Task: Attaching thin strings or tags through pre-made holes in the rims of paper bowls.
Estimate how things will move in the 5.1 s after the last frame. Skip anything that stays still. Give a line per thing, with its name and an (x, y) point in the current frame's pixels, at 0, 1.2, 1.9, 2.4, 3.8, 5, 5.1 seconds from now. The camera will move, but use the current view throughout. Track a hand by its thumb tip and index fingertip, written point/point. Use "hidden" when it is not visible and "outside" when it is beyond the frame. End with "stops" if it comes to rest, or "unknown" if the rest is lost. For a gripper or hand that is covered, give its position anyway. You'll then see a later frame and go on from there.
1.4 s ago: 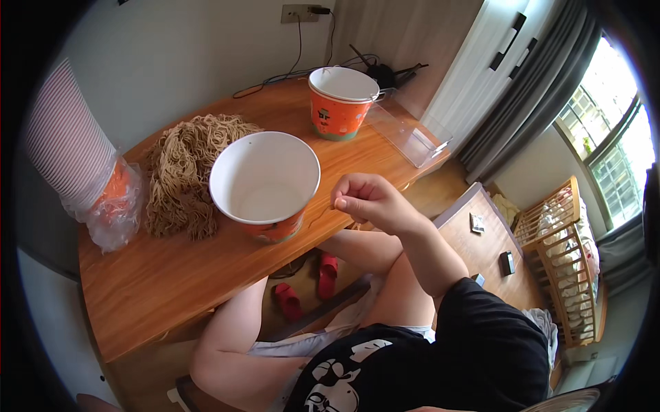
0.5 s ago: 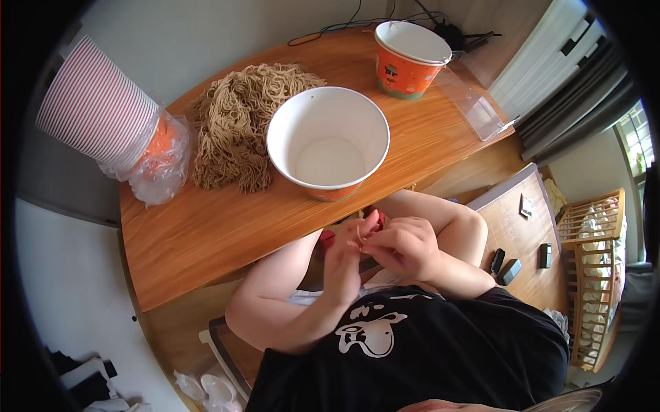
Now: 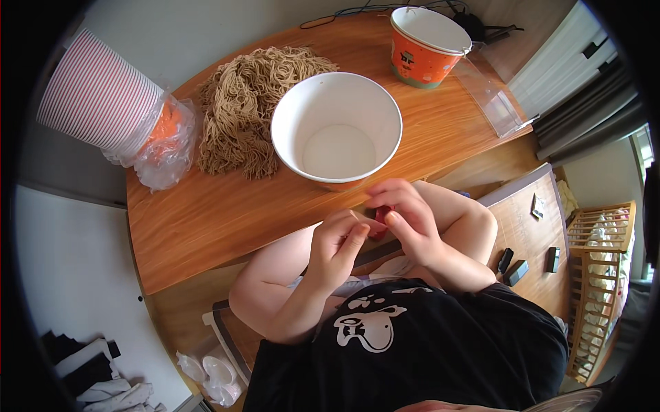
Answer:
thin tan string: (355, 215) (373, 222) (373, 223) (364, 224) (303, 201) stops
left hand: (366, 224)/(374, 230) (369, 225)/(364, 221) (367, 226)/(365, 223) (354, 224)/(354, 224) (338, 156)/(337, 157) (336, 166)/(333, 166) (336, 166)/(333, 168)
right hand: (381, 218)/(372, 208) (374, 219)/(381, 215) (371, 211)/(373, 226) (377, 208)/(378, 215) (371, 159)/(368, 147) (351, 180)/(355, 171) (352, 178)/(357, 168)

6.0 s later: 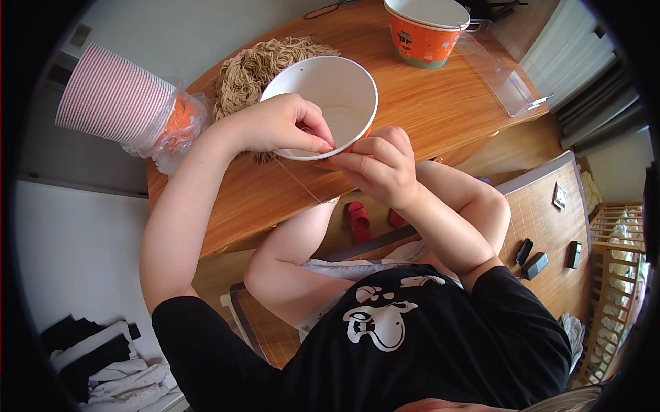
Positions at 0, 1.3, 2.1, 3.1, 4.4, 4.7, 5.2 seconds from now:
orange paper bowl with white inside: (324, 106) (301, 120) (316, 113) (306, 118) (313, 120) (309, 119) (308, 122)
thin tan string: (296, 179) (333, 167) (332, 165) (326, 169) (334, 169) (329, 168) (325, 169)
left hand: (323, 151)/(325, 150) (322, 175)/(316, 167) (323, 171)/(323, 167) (333, 175)/(330, 168) (327, 184)/(331, 172) (333, 185)/(328, 175) (343, 187)/(322, 183)
right hand: (342, 165)/(339, 159) (347, 179)/(348, 173) (338, 196)/(341, 190) (351, 170)/(330, 166) (340, 177)/(337, 169) (334, 177)/(334, 171) (322, 175)/(334, 169)

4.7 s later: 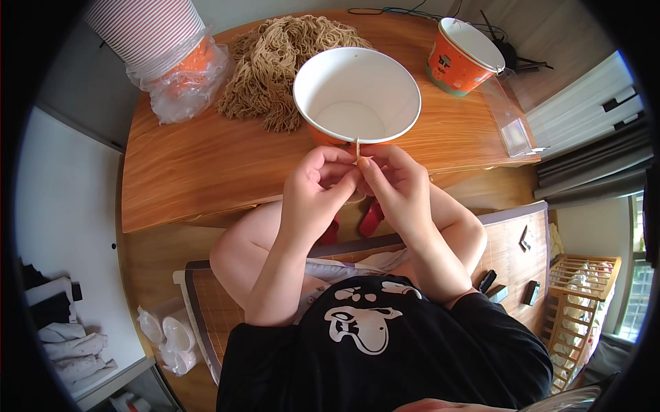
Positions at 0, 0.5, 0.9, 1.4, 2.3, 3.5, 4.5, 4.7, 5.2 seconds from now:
thin tan string: (358, 152) (355, 151) (358, 154) (357, 167) (363, 170) (349, 162) (349, 160) (346, 159) (344, 162)
left hand: (357, 170)/(353, 159) (365, 175)/(345, 165) (350, 172)/(337, 166) (350, 147)/(359, 150) (348, 163)/(351, 158) (346, 157)/(343, 156) (336, 157)/(337, 155) (335, 158)/(338, 159) (334, 164)/(333, 168)

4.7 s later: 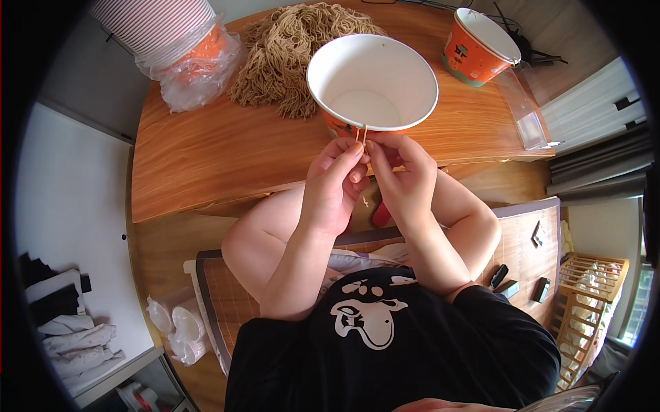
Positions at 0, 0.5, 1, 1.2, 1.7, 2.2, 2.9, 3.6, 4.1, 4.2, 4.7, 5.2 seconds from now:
orange paper bowl with white inside: (371, 88) (365, 90) (364, 91) (363, 91) (364, 89) (363, 91) (362, 89) (359, 88) stops
thin tan string: (364, 146) (362, 149) (366, 158) (360, 150) (351, 146) (350, 148) (355, 147) (361, 154) (360, 153) (362, 152) (357, 143) (356, 141)
left hand: (353, 145)/(356, 146) (352, 151)/(351, 155) (354, 150)/(354, 155) (351, 156)/(356, 156) (350, 159)/(356, 150) (337, 161)/(345, 155) (347, 153)/(352, 145) (351, 155)/(354, 136) (355, 152)/(361, 140) (353, 150)/(360, 140) (353, 151)/(356, 145) (358, 151)/(354, 145)
right hand: (370, 147)/(371, 136) (369, 149)/(371, 140) (375, 152)/(376, 142) (381, 156)/(382, 142) (369, 158)/(369, 145) (361, 150)/(345, 153) (366, 150)/(361, 154) (371, 150)/(362, 157) (373, 158)/(362, 159) (374, 162)/(372, 156) (371, 166)/(369, 144) (379, 147)/(363, 133)

